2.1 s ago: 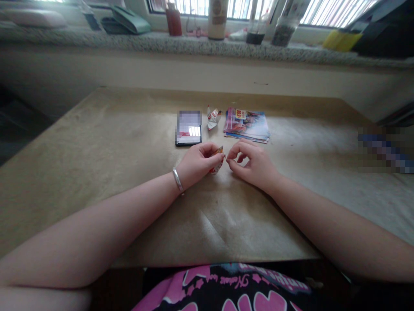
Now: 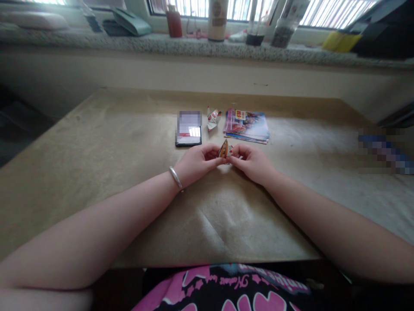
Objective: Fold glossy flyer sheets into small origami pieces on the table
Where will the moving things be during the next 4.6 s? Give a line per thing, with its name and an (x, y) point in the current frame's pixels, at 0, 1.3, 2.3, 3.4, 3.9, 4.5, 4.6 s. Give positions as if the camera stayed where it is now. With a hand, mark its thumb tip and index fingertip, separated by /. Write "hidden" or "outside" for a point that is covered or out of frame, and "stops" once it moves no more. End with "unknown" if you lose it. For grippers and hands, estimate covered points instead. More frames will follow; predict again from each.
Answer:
left hand: (229, 162)/(227, 157) (221, 159)/(219, 155) (220, 156)/(217, 156) (226, 154)/(220, 155) (218, 152)/(215, 155) (221, 152)/(214, 152) (221, 151)/(214, 152)
right hand: (224, 158)/(231, 161) (231, 149)/(232, 156) (227, 152)/(233, 157) (229, 152)/(230, 156) (231, 150)/(236, 156) (233, 149)/(242, 154) (235, 148)/(245, 152)

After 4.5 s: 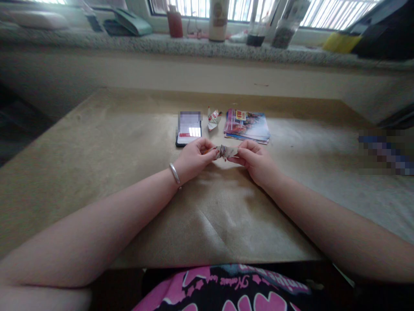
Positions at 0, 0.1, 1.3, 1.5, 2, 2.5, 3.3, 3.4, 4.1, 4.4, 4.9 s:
small origami piece folded from a flyer: (226, 153) (228, 151) (226, 153) (230, 153) (227, 150) (227, 150) (229, 151) (229, 150) (230, 146) (230, 144) (231, 142)
left hand: (221, 152)/(214, 152) (221, 151)/(214, 152) (228, 150)/(216, 152) (228, 152)/(216, 160) (225, 148)/(213, 157) (225, 148)/(212, 156) (225, 148)/(212, 157) (225, 148)/(212, 157) (223, 145)/(217, 150) stops
right hand: (233, 149)/(242, 154) (236, 148)/(245, 152) (231, 148)/(234, 150) (229, 148)/(234, 152) (231, 148)/(230, 148) (232, 146)/(231, 146) (233, 147)/(232, 147) (233, 146)/(232, 146) (234, 140)/(230, 144) (236, 140)/(230, 143) (237, 136)/(234, 142)

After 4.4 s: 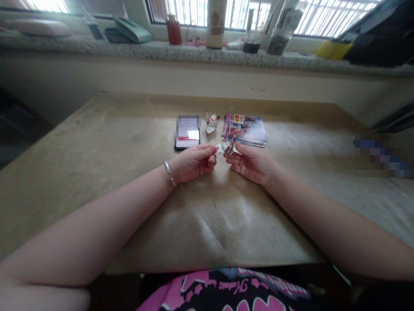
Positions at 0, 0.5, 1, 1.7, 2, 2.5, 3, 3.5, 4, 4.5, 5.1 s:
small origami piece folded from a flyer: (227, 149) (228, 146) (225, 145) (227, 143) (225, 138) (227, 147) (225, 147) (224, 149) (225, 150) (213, 136) (214, 124)
left hand: (219, 149)/(215, 154) (219, 147)/(213, 153) (215, 145)/(212, 151) (213, 143)/(211, 149) (216, 146)/(214, 151) (227, 162)/(224, 166) (227, 160)/(223, 161) (221, 165)/(224, 164) (212, 164)/(213, 165) (212, 165)/(209, 165) (212, 164)/(209, 164)
right hand: (233, 144)/(227, 147) (235, 140)/(231, 146) (237, 144)/(239, 151) (241, 141)/(244, 149) (244, 139)/(247, 143) (232, 147)/(236, 150) (229, 151)/(232, 155) (232, 147)/(237, 153) (230, 148)/(236, 149) (220, 136)/(223, 140) (221, 122)/(221, 125)

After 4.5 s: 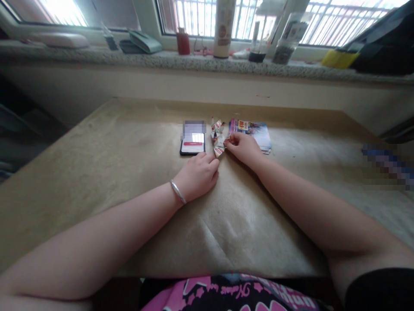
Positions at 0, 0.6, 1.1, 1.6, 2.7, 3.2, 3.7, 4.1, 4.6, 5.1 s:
small origami piece folded from a flyer: (219, 144) (220, 132) stops
glossy pink and blue flyer sheet: (252, 135) (252, 135) (252, 135) (249, 133) (252, 135) (251, 138) (240, 150) (237, 165) (236, 175) (241, 184)
left hand: (217, 172)/(215, 171) (217, 171)/(214, 170) (217, 171)/(214, 170) (217, 172)/(214, 171) (218, 172)/(214, 171) (218, 172)/(214, 171) (218, 171)/(218, 167) (222, 172)/(223, 162) (220, 174)/(224, 163) (218, 179)/(232, 177)
right hand: (226, 143)/(228, 146) (226, 130)/(226, 132) (229, 132)/(230, 126) (246, 148)/(246, 137) (250, 147)/(252, 152) (253, 156)/(256, 158) (249, 170)/(244, 171) (251, 182)/(246, 185) (260, 188)/(253, 190) (249, 177)/(242, 177)

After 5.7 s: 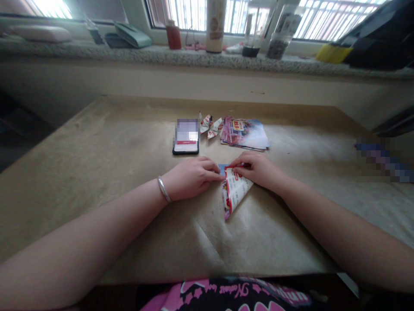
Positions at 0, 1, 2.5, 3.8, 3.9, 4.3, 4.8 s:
glossy pink and blue flyer sheet: (234, 187) (232, 185) (230, 186) (229, 179) (226, 173) (222, 163) (219, 161)
left hand: (213, 179)/(226, 181) (213, 179)/(224, 179) (217, 179)/(224, 169) (218, 201)/(228, 177) (214, 190)/(226, 173) (204, 169)/(214, 159) (213, 170)/(215, 153)
right hand: (234, 169)/(228, 169) (228, 165)/(227, 168) (229, 169)/(229, 168) (236, 163)/(235, 163) (235, 162)/(234, 162) (227, 175)/(227, 164) (233, 165)/(223, 157)

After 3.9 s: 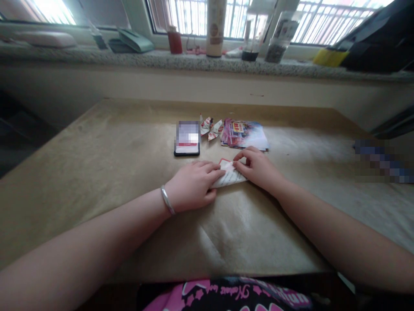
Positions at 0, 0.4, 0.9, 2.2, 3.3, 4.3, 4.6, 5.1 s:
glossy pink and blue flyer sheet: (227, 175) (223, 165) (220, 162) (222, 175) (222, 171) (223, 174) (223, 177) (228, 171)
left hand: (215, 190)/(226, 174) (205, 171)/(215, 160) (214, 171)/(216, 155) (218, 166)/(222, 165) (222, 163)/(218, 164) (221, 164)/(217, 167) (219, 163)/(216, 165) (219, 167)/(217, 168)
right hand: (235, 163)/(234, 163) (228, 176)/(227, 165) (234, 166)/(224, 158) (225, 163)/(224, 163) (227, 162)/(225, 161) (224, 160)/(224, 160) (221, 159)/(224, 161) (224, 157)/(226, 159)

